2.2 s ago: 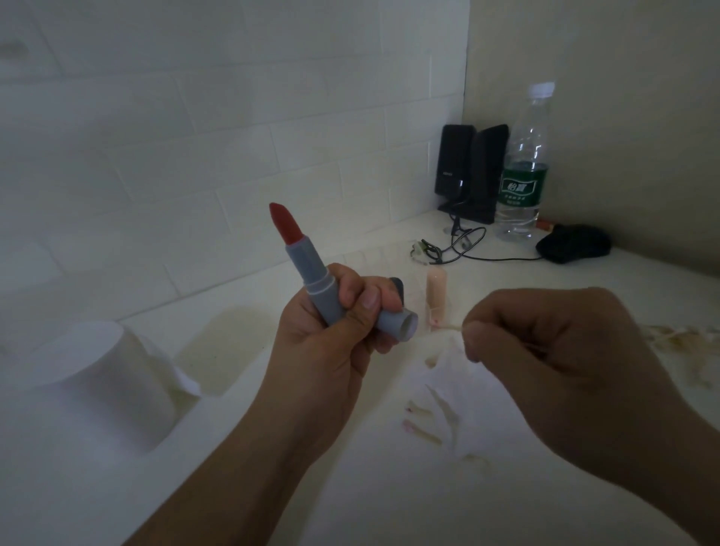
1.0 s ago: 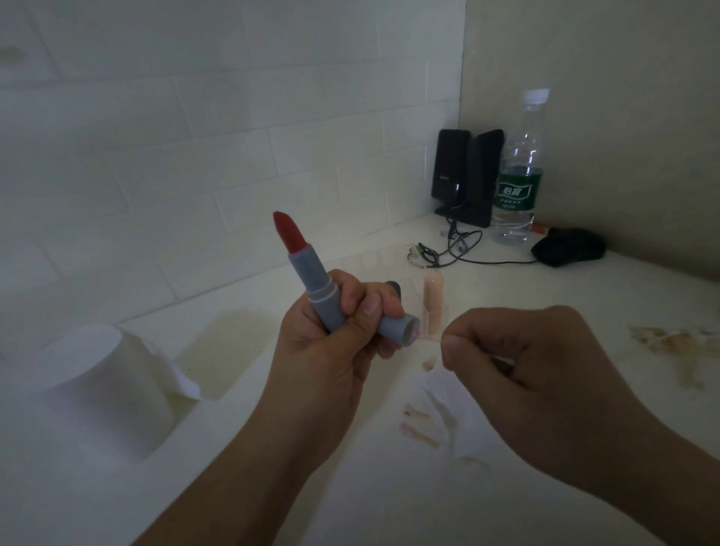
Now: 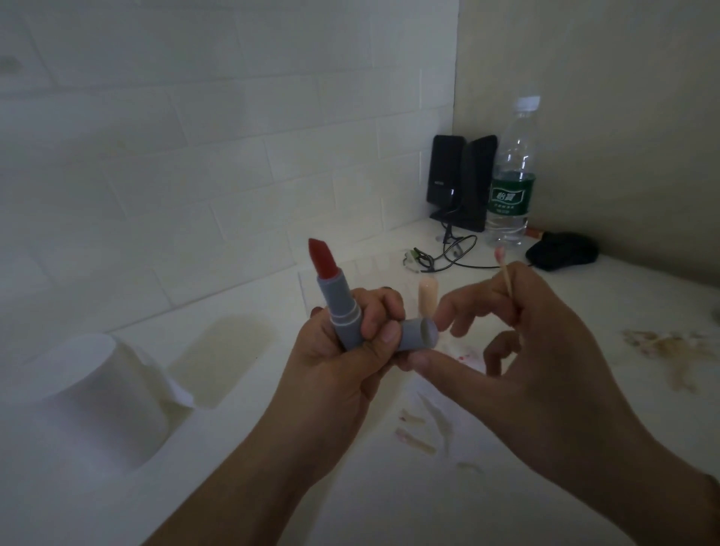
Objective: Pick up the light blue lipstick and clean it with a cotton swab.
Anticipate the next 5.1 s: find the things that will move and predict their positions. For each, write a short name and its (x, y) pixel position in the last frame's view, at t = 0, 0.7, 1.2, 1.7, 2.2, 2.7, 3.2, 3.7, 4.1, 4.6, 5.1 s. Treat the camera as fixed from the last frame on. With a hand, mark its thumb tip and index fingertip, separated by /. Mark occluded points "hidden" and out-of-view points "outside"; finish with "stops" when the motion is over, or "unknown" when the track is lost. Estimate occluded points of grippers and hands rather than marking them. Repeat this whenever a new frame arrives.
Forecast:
light blue lipstick with red tip: (338, 297) (309, 283) (323, 289) (325, 292) (319, 289) (325, 293) (327, 290) (345, 301) (343, 294) (346, 296) (314, 283)
light blue lipstick cap: (415, 334) (390, 309) (399, 322) (401, 326) (398, 320) (396, 323) (399, 325) (413, 335) (414, 331) (416, 337) (388, 315)
wooden cotton swab: (511, 293) (488, 302) (467, 332) (461, 353) (456, 348) (455, 349) (520, 409) (520, 409) (520, 409) (520, 409) hidden
white tissue with red stains: (456, 417) (456, 417) (456, 417) (456, 417) (456, 417) (456, 417) (460, 413) (456, 452) stops
left hand: (402, 336)/(381, 344) (382, 316)/(360, 319) (398, 326)/(372, 332) (401, 337)/(370, 336) (395, 335)/(368, 332) (387, 335)/(367, 334) (390, 335)/(375, 340) (412, 354)/(381, 350) (425, 344)/(379, 344) (410, 347)/(383, 348) (386, 324)/(363, 323)
right hand: (407, 370)/(457, 320) (497, 314)/(491, 347) (449, 329)/(452, 363) (446, 351)/(468, 395) (451, 350)/(467, 392) (446, 349)/(467, 391) (489, 382)/(486, 372) (494, 397)/(513, 380) (615, 259)/(610, 256) (616, 355)/(606, 351) (471, 267)/(440, 267)

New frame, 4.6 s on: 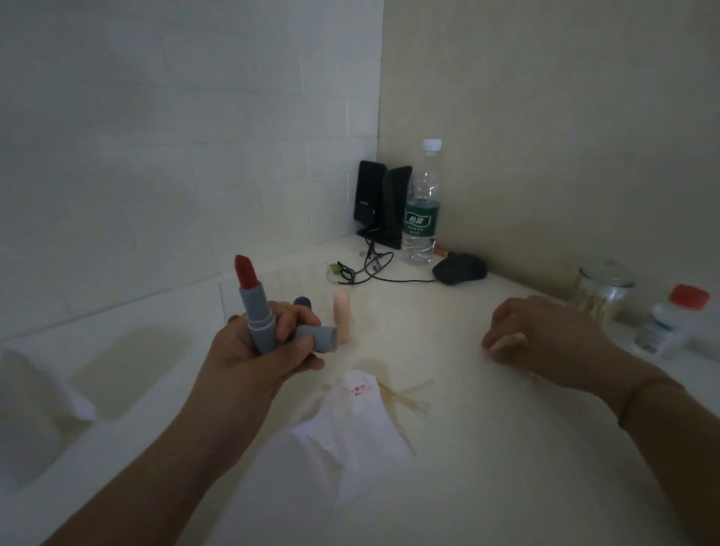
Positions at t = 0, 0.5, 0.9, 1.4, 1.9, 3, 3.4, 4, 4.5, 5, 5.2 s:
light blue lipstick with red tip: (255, 304) (227, 291) (233, 293) (247, 299) (252, 304) (253, 310) (251, 310) (238, 299) (240, 300) (249, 301) (254, 299)
light blue lipstick cap: (317, 339) (295, 320) (296, 325) (305, 330) (311, 337) (312, 340) (311, 337) (307, 334) (309, 337) (313, 345) (316, 343)
wooden cotton swab: hidden (369, 287) (360, 338) (358, 347) (357, 356) (350, 347) (345, 357) (340, 341) (337, 351) (350, 345) (350, 368)
left hand: (312, 348)/(287, 349) (293, 329)/(271, 327) (304, 328)/(283, 330) (299, 337)/(291, 336) (307, 336)/(286, 339) (305, 340)/(286, 348) (300, 345)/(281, 345) (293, 335)/(282, 336) (294, 337)/(283, 338) (299, 327)/(298, 342) (305, 311)/(301, 334)
right hand: (485, 353)/(479, 350) (370, 280)/(346, 280) (343, 339)/(332, 336) (336, 348)/(337, 351) (331, 354)/(337, 360) (330, 352)/(331, 359) (326, 358)/(327, 370) (330, 337)/(334, 344) (325, 350)/(328, 360) (337, 339)/(338, 346) (324, 363)/(331, 374)

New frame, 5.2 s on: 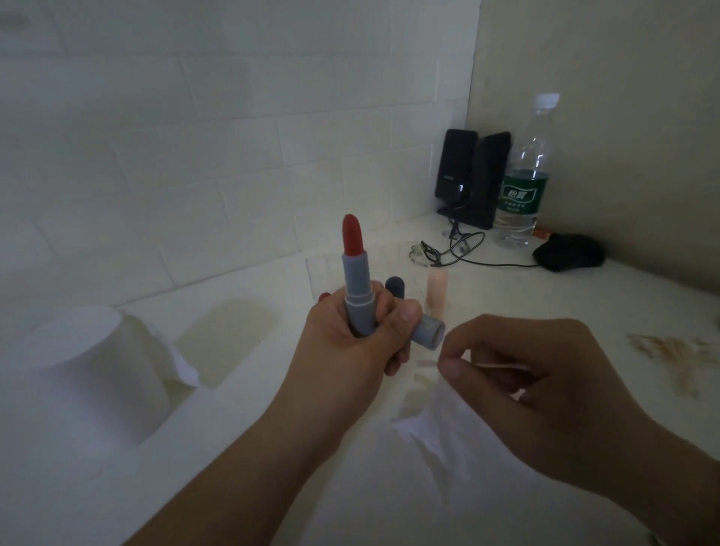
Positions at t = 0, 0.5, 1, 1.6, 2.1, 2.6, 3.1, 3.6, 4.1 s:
light blue lipstick with red tip: (357, 276) (351, 273) (354, 280) (356, 282) (351, 280) (351, 278) (336, 274) (339, 277) (332, 287)
light blue lipstick cap: (426, 331) (417, 331) (419, 339) (419, 339) (422, 333) (420, 331) (407, 322) (411, 329) (390, 319)
wooden cotton swab: (475, 365) (482, 336) (470, 368) (466, 369) (468, 362) (478, 347) (463, 377) (467, 358) (477, 324)
left hand: (419, 292)/(403, 318) (409, 294)/(414, 330) (411, 310)/(406, 307) (412, 308)/(409, 317) (413, 309)/(408, 314) (413, 301)/(426, 326) (397, 295)/(402, 314) (396, 299)/(397, 310) (382, 289)/(388, 289)
right hand: (443, 356)/(448, 369) (454, 335)/(452, 342) (434, 373)/(435, 379) (433, 355)/(430, 366) (437, 346)/(431, 362) (435, 334)/(438, 347) (429, 354)/(435, 376) (434, 339)/(441, 353) (467, 316)/(451, 323)

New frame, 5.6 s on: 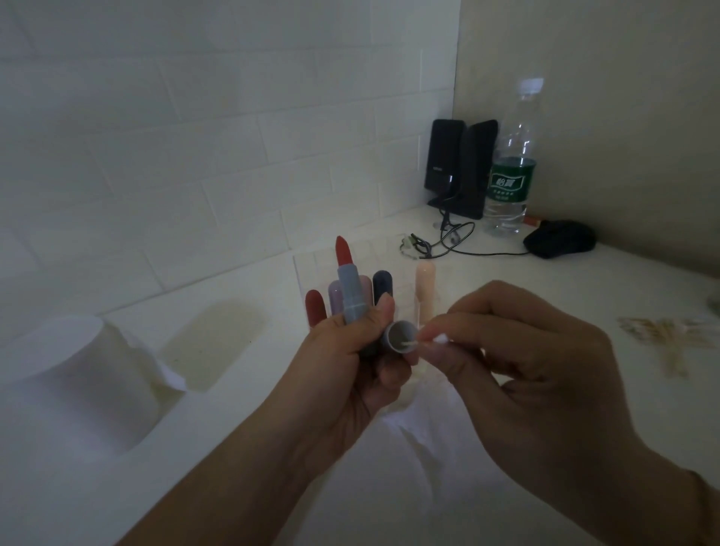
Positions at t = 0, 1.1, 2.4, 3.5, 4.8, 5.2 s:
light blue lipstick with red tip: (351, 287) (356, 282) (346, 275) (317, 263) (321, 261) (340, 276)
light blue lipstick cap: (399, 337) (406, 343) (415, 328) (379, 310) (393, 309) (404, 328)
wooden cotton swab: (422, 341) (428, 341) (447, 329) (478, 304) hidden hidden
left hand: (396, 301)/(398, 324) (395, 298)/(402, 326) (402, 292)/(411, 322) (365, 280)/(375, 294) (378, 301)/(368, 295) (394, 314)/(382, 306)
right hand: (421, 342)/(422, 340) (440, 329)/(441, 343) (439, 322)/(462, 357) (483, 297)/(489, 306) (508, 308)/(511, 312) (657, 317)/(635, 313)

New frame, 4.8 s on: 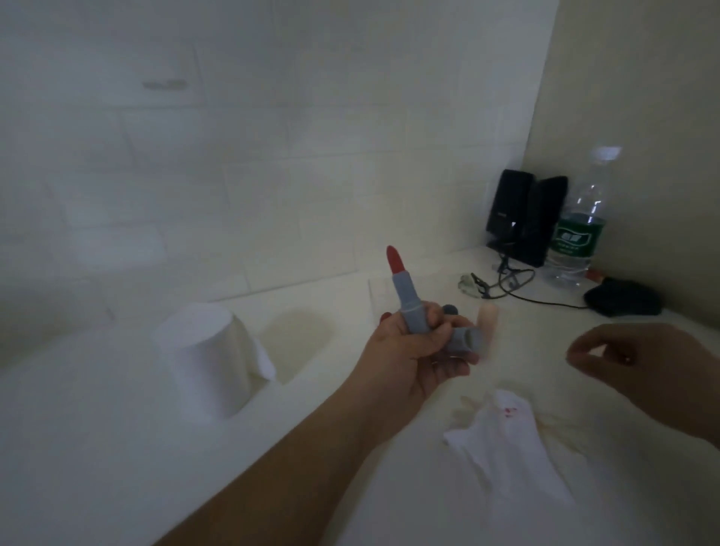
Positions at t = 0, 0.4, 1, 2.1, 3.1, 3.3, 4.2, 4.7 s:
light blue lipstick with red tip: (406, 290) (421, 305) (421, 307) (419, 302) (421, 301) (434, 307) (431, 308) (411, 293)
light blue lipstick cap: (465, 340) (472, 358) (475, 359) (476, 353) (480, 355) (486, 362) (480, 360) (461, 346)
wooden cotton swab: hidden hidden hidden (645, 345) (519, 370) (510, 371) (512, 372) (502, 383)
left hand: (450, 331)/(445, 325) (463, 345)/(456, 336) (463, 349)/(456, 342) (466, 347)/(457, 337) (456, 334)/(475, 338) (470, 333)/(495, 344) (480, 340)/(493, 346) (451, 321)/(464, 335)
right hand: (567, 357)/(570, 361) outside/(700, 384) (697, 390)/outside (654, 319)/(657, 314) (516, 377)/(512, 377) (520, 404)/(536, 410) (509, 382)/(526, 412) (512, 393)/(511, 409)

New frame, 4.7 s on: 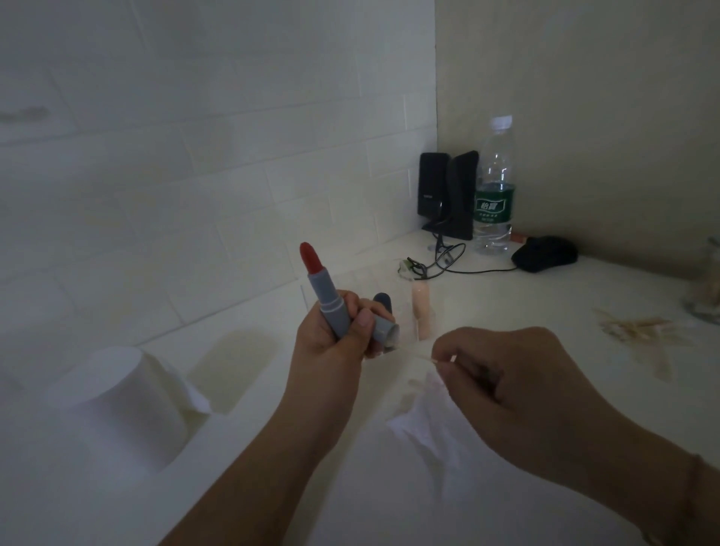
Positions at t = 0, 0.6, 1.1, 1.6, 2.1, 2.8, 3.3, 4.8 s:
light blue lipstick with red tip: (324, 289) (325, 289) (307, 289) (328, 288) (333, 293) (341, 299) (363, 302) (362, 303)
light blue lipstick cap: (384, 331) (384, 331) (372, 324) (389, 332) (394, 337) (402, 340) (421, 351) (413, 352)
wooden cotton swab: (430, 358) (437, 350) (438, 337) (435, 345) (422, 366) (421, 336) (430, 342) (428, 350)
left hand: (372, 309)/(381, 320) (381, 306)/(383, 319) (358, 308)/(356, 311) (376, 317)/(383, 318) (383, 325)/(383, 319) (390, 327)/(385, 317) (408, 338)/(409, 327) (397, 326)/(414, 330)
right hand: (440, 366)/(441, 382) (444, 363)/(445, 376) (455, 348)/(458, 365) (440, 360)/(452, 371) (428, 392)/(446, 406) (456, 352)/(431, 339) (448, 362)/(442, 345) (434, 355)/(450, 384)

